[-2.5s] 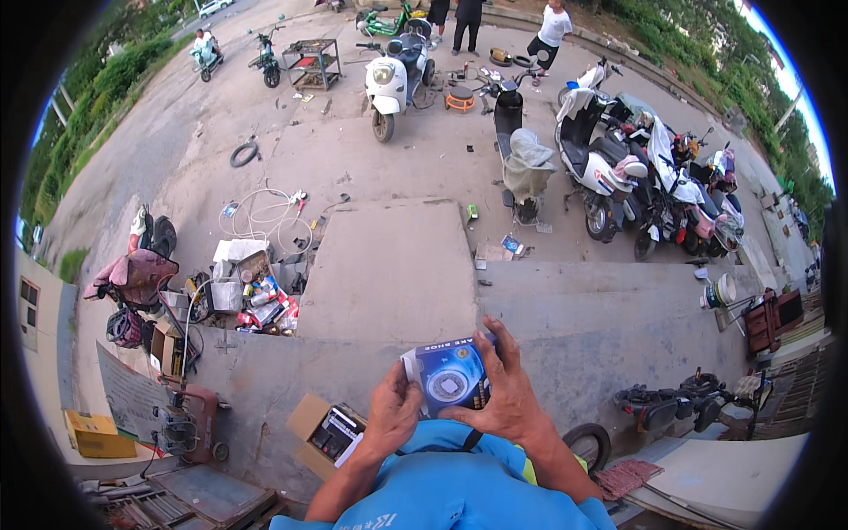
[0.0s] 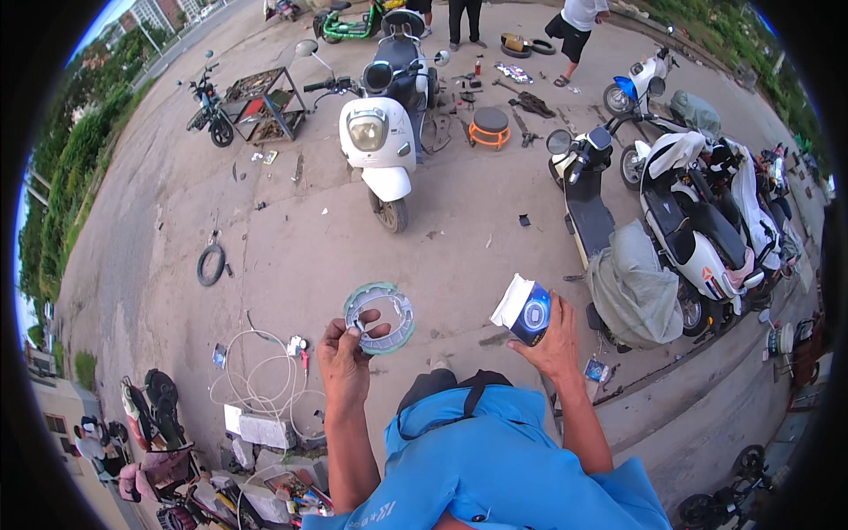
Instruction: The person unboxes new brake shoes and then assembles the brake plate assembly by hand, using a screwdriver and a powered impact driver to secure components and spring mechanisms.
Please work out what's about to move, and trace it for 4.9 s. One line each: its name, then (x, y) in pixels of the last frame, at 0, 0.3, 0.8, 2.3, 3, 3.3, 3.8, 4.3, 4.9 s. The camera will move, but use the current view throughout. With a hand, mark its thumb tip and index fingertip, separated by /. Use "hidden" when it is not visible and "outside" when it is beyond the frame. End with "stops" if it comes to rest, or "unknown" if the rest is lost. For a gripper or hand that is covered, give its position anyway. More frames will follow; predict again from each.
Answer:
blue brake shoe box: (525, 311) (510, 233) (490, 123) (543, 50) (521, 40) (506, 56) (504, 89) (524, 82) (512, 80)
green and silver brake shoes: (379, 318) (396, 211) (422, 140) (516, 43) (497, 29) (487, 46) (489, 78) (483, 75) (492, 78)
left hand: (354, 330)/(356, 325) (381, 230)/(378, 220) (415, 149)/(411, 144) (511, 44)/(510, 45) (494, 31)/(493, 32) (486, 47)/(485, 49) (489, 80)/(486, 79) (488, 77)/(486, 75) (487, 83)/(487, 80)
right hand: (515, 345)/(554, 293) (494, 266)/(538, 215) (487, 150)/(512, 109) (541, 60)/(554, 48) (520, 47)/(530, 38) (509, 62)/(511, 57) (508, 94)/(510, 87) (524, 85)/(524, 75) (510, 83)/(511, 73)

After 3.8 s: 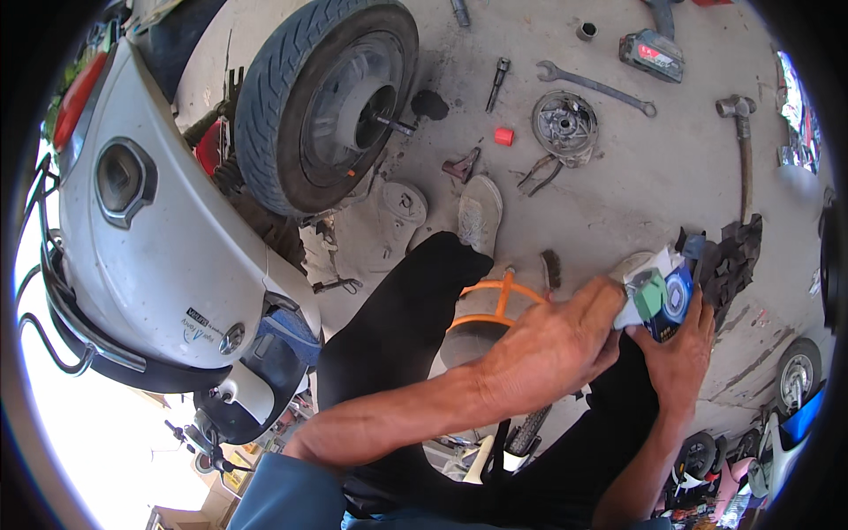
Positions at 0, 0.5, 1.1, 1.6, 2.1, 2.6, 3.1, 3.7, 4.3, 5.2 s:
blue brake shoe box: (672, 294) (766, 285) (755, 251) (769, 210) stops
green and silver brake shoes: (644, 295) (617, 300) (574, 404) (512, 344) (498, 316) (504, 343) (511, 371) (404, 324) (413, 300) (433, 303)
dark gray rag: (729, 265) (729, 265) (729, 265) (725, 269) (713, 249) (753, 241) (666, 246) (467, 146) (461, 158) (431, 162)
left hand: (605, 345)/(612, 315) (594, 367)/(607, 347) (520, 399)/(540, 396) (473, 360)/(480, 351) (494, 349)/(505, 340) (521, 379)/(542, 380) (480, 368)/(489, 358) (384, 341)/(376, 327) (388, 329)/(385, 309) (407, 324)/(399, 312)
right hand: (644, 335)/(706, 287) (739, 322)/(790, 291) (727, 286)/(776, 273) (703, 258)/(719, 253) (721, 251)/(731, 254) (788, 279)/(795, 279) (745, 320)/(742, 275) (448, 105)/(446, 84) (430, 100)/(406, 82) (414, 150)/(407, 133)

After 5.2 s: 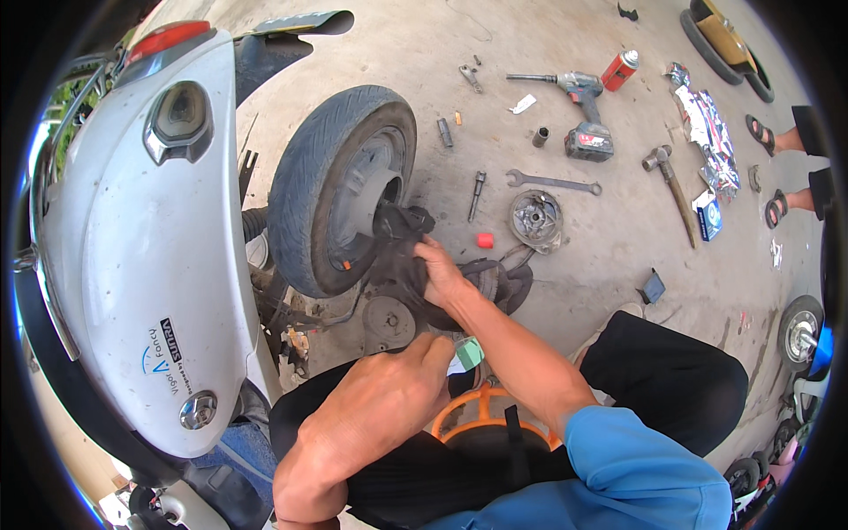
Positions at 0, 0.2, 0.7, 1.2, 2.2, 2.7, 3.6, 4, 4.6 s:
green and silver brake shoes: (465, 355) (466, 357) (473, 359) (426, 274) (551, 178) (462, 198) (480, 201) stops
dark gray rag: (417, 269) (449, 277) (465, 281) (465, 279) (682, 258) (677, 253) stops
round metal brake plate: (535, 217) (535, 217) (535, 217) (535, 217) (535, 217) (535, 217) (543, 214) (555, 206) (543, 208)
left hand: (437, 387)/(433, 366) (441, 391)/(436, 367) (445, 393)/(440, 370) (399, 299)/(374, 268) (533, 154)/(510, 138) (452, 194)/(448, 198) (517, 211)/(505, 219) (514, 223)/(504, 224) (518, 223)/(505, 222)
right hand: (407, 249)/(400, 234) (443, 258)/(446, 247) (396, 244)/(390, 220) (483, 265)/(486, 232) (737, 320)/(748, 295) (581, 261)/(587, 244) (544, 254)/(551, 248) (558, 258)/(562, 247) (546, 252)/(552, 249)

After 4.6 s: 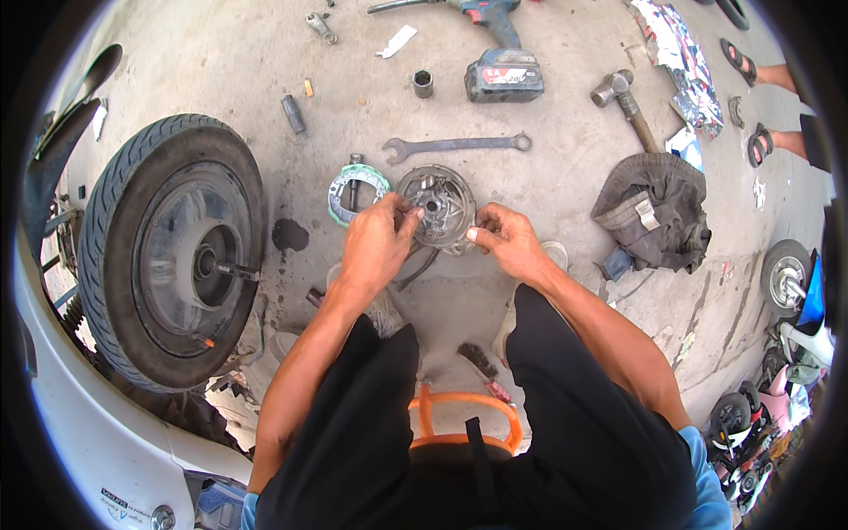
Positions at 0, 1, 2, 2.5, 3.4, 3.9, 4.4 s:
green and silver brake shoes: (358, 195) (355, 195) (437, 222) (446, 238) (451, 280) (439, 212) (435, 193)
left hand: (417, 212)/(402, 212) (335, 201)/(319, 197) (407, 229)/(390, 211) (415, 231)/(422, 234) (449, 267)/(446, 250) (417, 220)/(418, 207) (409, 182)/(414, 178)
right hand: (468, 236)/(477, 228) (491, 210)/(497, 201) (454, 260)/(449, 223) (483, 232)/(463, 214) (457, 247)/(447, 231) (492, 186)/(471, 177) (472, 174)/(457, 174)

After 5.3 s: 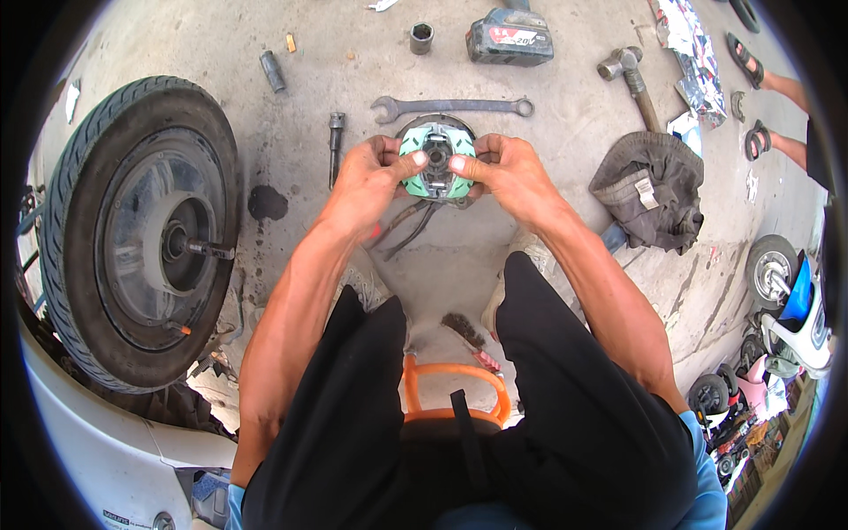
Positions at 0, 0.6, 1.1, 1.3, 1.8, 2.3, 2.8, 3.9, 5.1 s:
left hand: (428, 156)/(414, 152) (413, 155)/(408, 150) (406, 153)/(405, 148) (407, 155)/(404, 147) (401, 164)/(384, 135) (431, 174)/(415, 115) (444, 194)/(412, 123) (447, 198)/(415, 127) (427, 175)/(424, 159)
right hand: (450, 162)/(463, 159) (452, 160)/(462, 151) (462, 158)/(463, 148) (467, 156)/(470, 144) (466, 161)/(475, 147) (467, 160)/(476, 147) (466, 163)/(473, 148) (466, 143)/(475, 115) (460, 168)/(474, 164)

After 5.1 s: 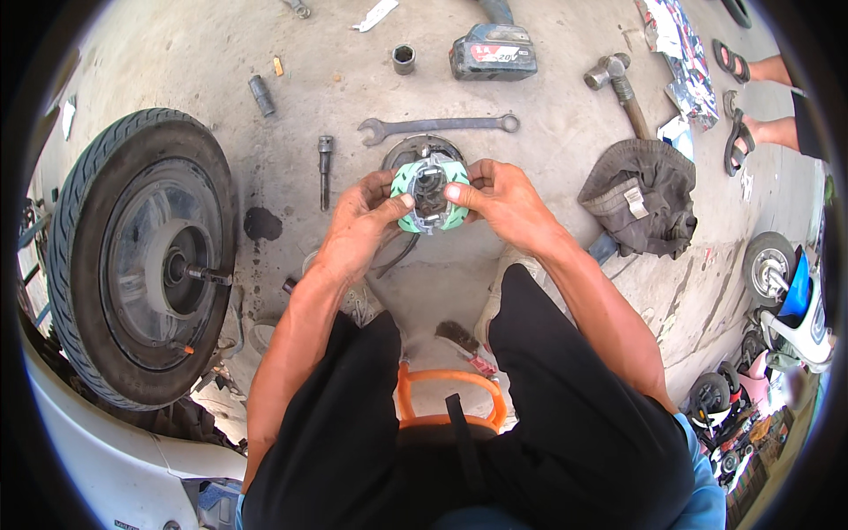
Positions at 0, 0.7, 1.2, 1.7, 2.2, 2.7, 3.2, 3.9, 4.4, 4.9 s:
green and silver brake shoes: (429, 193) (419, 184) (423, 181) (424, 179) stops
steel combination wrench: (439, 125) (439, 125) (439, 125) (439, 125) (439, 125) (439, 125) (439, 125) (462, 144) (508, 195) (462, 185)
left hand: (413, 197)/(410, 180) (404, 189)/(391, 171) (399, 186)/(394, 170) (396, 191)/(389, 169) (409, 196)/(399, 144) (444, 200)/(399, 146) (444, 198)/(396, 147) (445, 197)/(398, 146) (445, 197)/(398, 147) (445, 196)/(391, 147)
right hand: (444, 189)/(460, 182) (432, 178)/(449, 176) (443, 173)/(450, 170) (454, 169)/(458, 159) (456, 174)/(461, 160) (453, 174)/(460, 164) (453, 173)/(459, 162) (516, 178)/(520, 166) (553, 248)/(556, 230) (525, 244)/(524, 230)

